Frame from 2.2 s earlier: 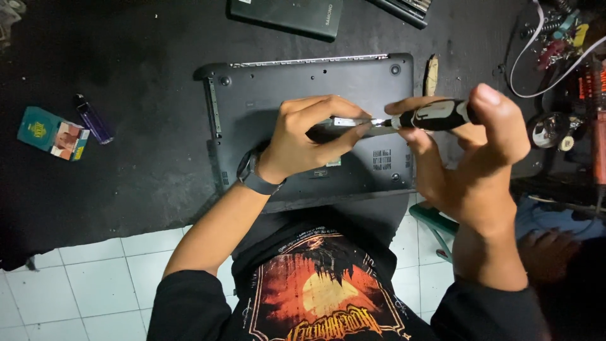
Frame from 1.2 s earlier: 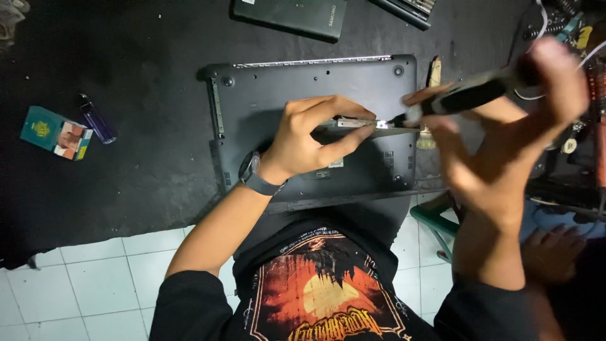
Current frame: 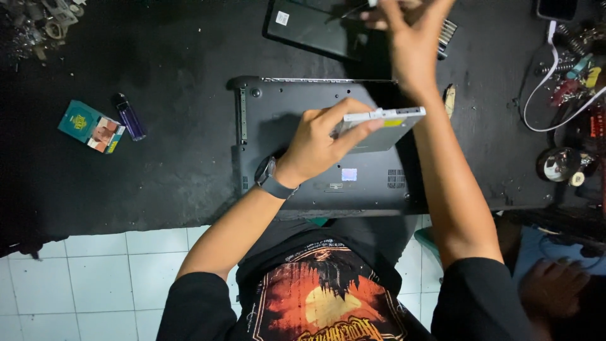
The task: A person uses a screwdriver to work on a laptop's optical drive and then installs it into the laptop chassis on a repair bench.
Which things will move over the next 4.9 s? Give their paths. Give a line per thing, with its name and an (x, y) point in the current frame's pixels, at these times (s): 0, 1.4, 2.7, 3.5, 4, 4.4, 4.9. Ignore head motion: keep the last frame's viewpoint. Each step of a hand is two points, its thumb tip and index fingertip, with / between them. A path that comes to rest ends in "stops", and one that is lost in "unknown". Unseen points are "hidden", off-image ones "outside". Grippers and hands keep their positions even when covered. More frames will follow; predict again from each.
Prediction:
silver optical drive: (376, 130) (369, 136) (369, 137) (375, 139) stops
black and white screwdriver: (377, 3) (460, 120) (446, 131) (474, 121) (466, 146) (455, 142) (428, 135)
left hand: (375, 128)/(371, 117) (381, 125)/(382, 117) (378, 128)/(381, 120) (382, 143)/(368, 104) (395, 151)/(384, 133) stops
right hand: outside (436, 117)/(524, 124) (418, 125)/(501, 130) (454, 124)/(560, 123) (439, 143)/(548, 156) (438, 148)/(522, 142) (401, 146)/(465, 129)

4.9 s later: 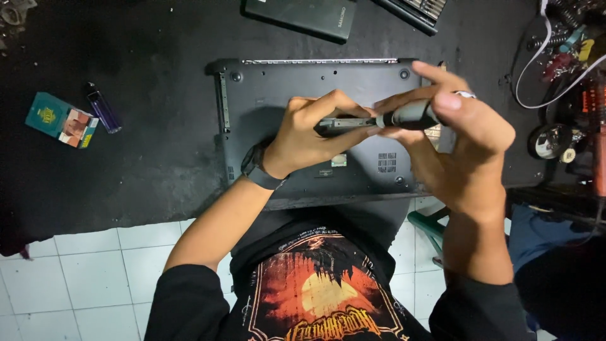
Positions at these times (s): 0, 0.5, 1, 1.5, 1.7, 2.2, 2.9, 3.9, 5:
silver optical drive: (364, 125) (366, 125) (368, 125) (365, 125) (365, 125) (368, 123) (354, 95) (360, 87) (322, 127)
black and white screwdriver: (415, 115) (415, 109) (422, 100) (411, 115) (410, 116) (435, 103) (484, 88) (488, 82) (423, 115)
left hand: (378, 134)/(369, 115) (378, 134)/(365, 119) (376, 136)/(363, 117) (374, 135)/(360, 117) (376, 136)/(363, 120) (375, 134)/(371, 109) (332, 69)/(336, 71) (349, 89)/(340, 74) (327, 176)/(325, 156)
right hand: (387, 127)/(453, 106) (388, 129)/(461, 83) (383, 127)/(465, 69) (397, 115)/(435, 104) (398, 116)/(433, 106) (413, 113)/(457, 101) (469, 96)/(501, 55) (473, 84)/(511, 47) (412, 113)/(474, 92)

